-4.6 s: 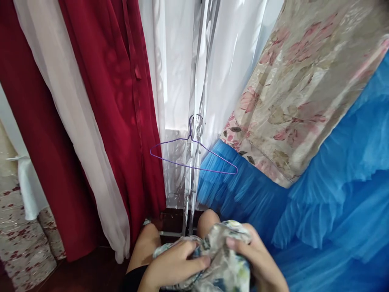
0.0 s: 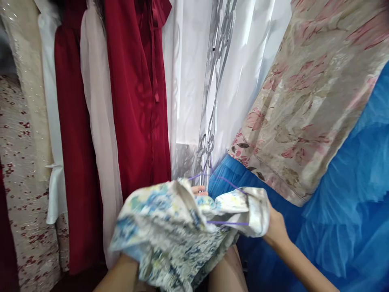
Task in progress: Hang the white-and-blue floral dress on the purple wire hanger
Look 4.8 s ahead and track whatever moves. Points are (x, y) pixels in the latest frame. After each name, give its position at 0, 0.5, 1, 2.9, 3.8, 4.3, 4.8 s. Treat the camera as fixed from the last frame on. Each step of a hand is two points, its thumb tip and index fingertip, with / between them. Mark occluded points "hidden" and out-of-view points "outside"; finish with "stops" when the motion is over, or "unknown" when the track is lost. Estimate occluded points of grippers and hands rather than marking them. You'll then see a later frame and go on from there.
white-and-blue floral dress: (185, 231) (198, 213) (204, 221) (205, 198) (209, 197) (200, 196) (229, 219)
purple wire hanger: (208, 187) (210, 162) stops
right hand: (249, 211)/(252, 192) (247, 188)/(248, 175) (216, 260)/(207, 258) (215, 165)/(211, 175) (218, 175)/(216, 186) (202, 202)/(205, 213) (252, 223)/(253, 235)

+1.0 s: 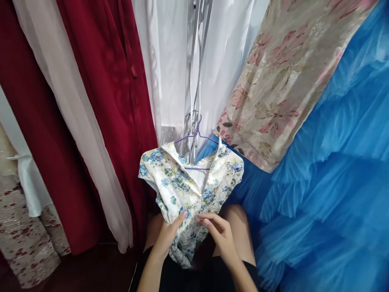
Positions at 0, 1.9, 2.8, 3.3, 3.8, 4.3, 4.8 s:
white-and-blue floral dress: (191, 195) (192, 175) (194, 173) (187, 174) (213, 191) (226, 191) (209, 216)
left hand: (186, 211)/(180, 199) (213, 217)/(213, 217) (199, 149)/(202, 152) (147, 147)/(147, 145) unknown
right hand: (201, 222)/(195, 222) (199, 144)/(196, 154) (202, 153)/(201, 163) (189, 179)/(192, 188) (232, 191)/(233, 199) (223, 182)/(210, 188) (209, 201)/(200, 206)

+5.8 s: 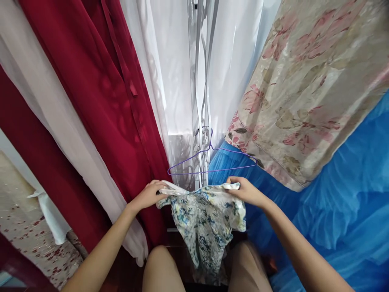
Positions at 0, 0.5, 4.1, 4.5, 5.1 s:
white-and-blue floral dress: (204, 219) (201, 206) hidden (189, 213) (202, 201)
purple wire hanger: (211, 158) (213, 164) (200, 162) stops
left hand: (168, 197)/(169, 191) (185, 166)/(183, 165) unknown
right hand: (227, 190)/(227, 190) (229, 188)/(223, 184) (225, 238)/(221, 241) (202, 220)/(203, 233) (208, 192)/(207, 203)

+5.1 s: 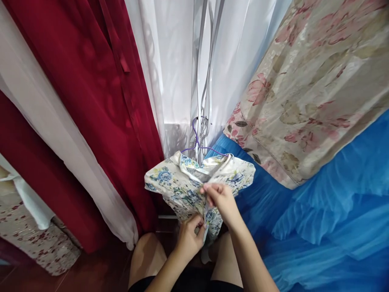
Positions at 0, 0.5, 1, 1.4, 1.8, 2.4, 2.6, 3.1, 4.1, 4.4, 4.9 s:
white-and-blue floral dress: (194, 193) (196, 205) (190, 188) (208, 214) (221, 250) (231, 221) (226, 215) (200, 204) (196, 200) (208, 230) (161, 227)
purple wire hanger: (198, 151) (198, 151) (198, 151) (198, 151) (198, 151) (198, 151) (198, 151) (195, 152) (179, 144) (173, 178) (200, 181)
left hand: (205, 225)/(205, 230) (189, 172)/(195, 166) (141, 166)/(142, 168) (192, 198)/(196, 203) (217, 216)/(221, 206) (219, 226)/(217, 220) (199, 220)/(191, 226) (154, 191)/(152, 191) (166, 149)/(157, 159) (169, 158)/(168, 173) (218, 163)/(216, 157)
right hand: (202, 185)/(200, 196) (198, 171)/(195, 180) (192, 194)/(191, 205) (216, 209)/(215, 217) (225, 243)/(221, 245) (241, 198)/(241, 203) (249, 170)/(248, 171) (218, 159)/(213, 157) (232, 153)/(228, 166) (237, 247)/(206, 187) (209, 203)/(218, 172)

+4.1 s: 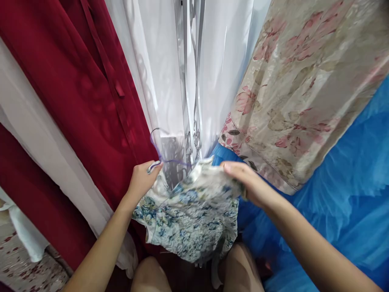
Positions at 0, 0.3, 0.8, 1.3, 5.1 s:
white-and-blue floral dress: (193, 215) (207, 248) (159, 248) (193, 207) (239, 264)
purple wire hanger: (167, 164) (167, 194) (181, 198) (202, 153) (197, 171)
left hand: (162, 163)/(154, 174) (165, 172)/(165, 187) (212, 175)/(211, 169) (173, 221)/(176, 210) (226, 267)/(214, 262)
right hand: (224, 164)/(222, 178) (233, 265)/(201, 201) (209, 216)/(215, 183) (238, 181)/(239, 159) (265, 249)/(272, 256)

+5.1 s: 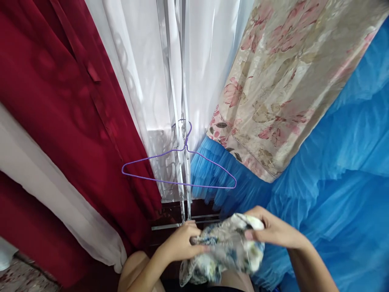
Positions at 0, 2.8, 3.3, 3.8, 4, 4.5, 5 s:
white-and-blue floral dress: (222, 250) hidden hidden (168, 211) (173, 212) (181, 212) (179, 204)
right hand: (244, 234)/(251, 239) (259, 264)/(233, 242) (215, 231)/(205, 228) (177, 224)/(181, 236) (183, 229)/(188, 249) (196, 232)/(194, 241) (188, 219)/(186, 228)

